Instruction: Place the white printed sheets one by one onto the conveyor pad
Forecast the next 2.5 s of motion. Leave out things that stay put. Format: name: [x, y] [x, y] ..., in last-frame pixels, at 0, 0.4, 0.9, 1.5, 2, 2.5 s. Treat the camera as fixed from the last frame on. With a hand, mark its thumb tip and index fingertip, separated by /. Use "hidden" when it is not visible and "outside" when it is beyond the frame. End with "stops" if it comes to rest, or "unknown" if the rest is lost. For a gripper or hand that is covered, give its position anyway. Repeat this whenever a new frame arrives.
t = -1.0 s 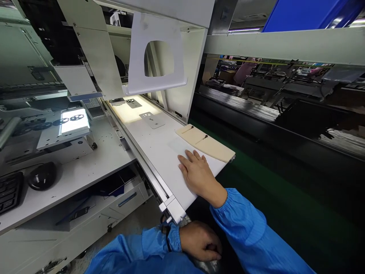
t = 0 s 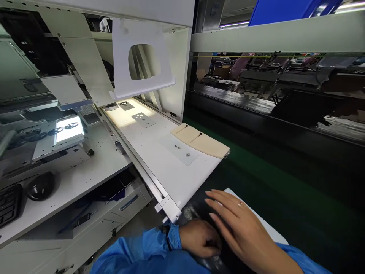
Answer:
white printed sheet: [259, 221] [259, 221] [259, 221] [259, 229] [257, 230] [277, 244]
right hand: [219, 212]/[206, 200] [253, 226]/[246, 217] [245, 230]/[241, 213] [244, 230]/[240, 213] [264, 233]/[251, 220] [275, 224]/[264, 213]

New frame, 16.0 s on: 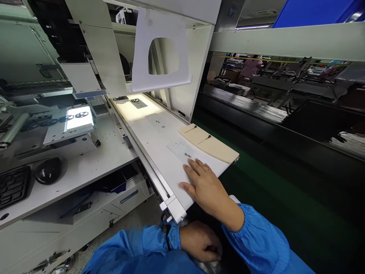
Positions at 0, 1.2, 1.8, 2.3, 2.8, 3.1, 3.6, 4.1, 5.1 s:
white printed sheet: [186, 155] [194, 150] stops
white printed sheet: [255, 233] [255, 233] [255, 233] [255, 232] [263, 233] [265, 233] stops
right hand: [181, 182]/[184, 165] [221, 215]/[213, 199] [247, 238]/[244, 219] [250, 237]/[241, 221] [274, 236]/[263, 227] [276, 234]/[266, 225] [278, 233]/[268, 224] [276, 232]/[267, 225] [276, 231]/[266, 224]

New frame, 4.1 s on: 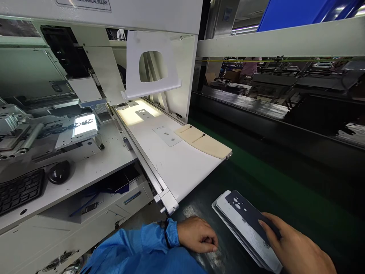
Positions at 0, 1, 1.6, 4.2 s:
white printed sheet: [255, 221] [256, 220] [256, 220] [184, 154]
right hand: [265, 220]/[260, 216] [265, 220]/[260, 216] [264, 218]/[261, 215] [173, 177]/[180, 160]

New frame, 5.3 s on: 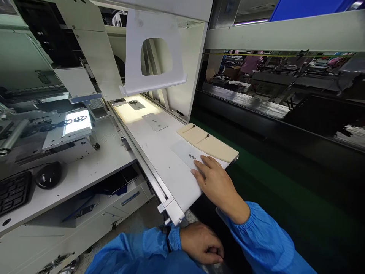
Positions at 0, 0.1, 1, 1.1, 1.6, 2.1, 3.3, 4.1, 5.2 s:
white printed sheet: [190, 156] [189, 155] [186, 150] [186, 150] [188, 147] stops
stack of white printed sheets: [249, 232] [249, 232] [249, 232] [249, 232] [249, 232] [249, 232] [252, 230] [257, 232] [272, 221]
left hand: [220, 263]/[220, 258] [220, 265]/[219, 258] [219, 265]/[220, 259] [220, 264]/[221, 259] [220, 264]/[220, 257] [221, 262]/[220, 257] [245, 244]/[237, 238] [241, 200]/[237, 196] [271, 226]/[272, 210]
right hand: [195, 170]/[194, 161] [193, 169]/[193, 160] [191, 165]/[194, 156] [194, 168]/[197, 157] [262, 235]/[255, 229] [248, 243]/[246, 221] [248, 240]/[254, 226] [247, 229]/[255, 223] [267, 230]/[272, 216]

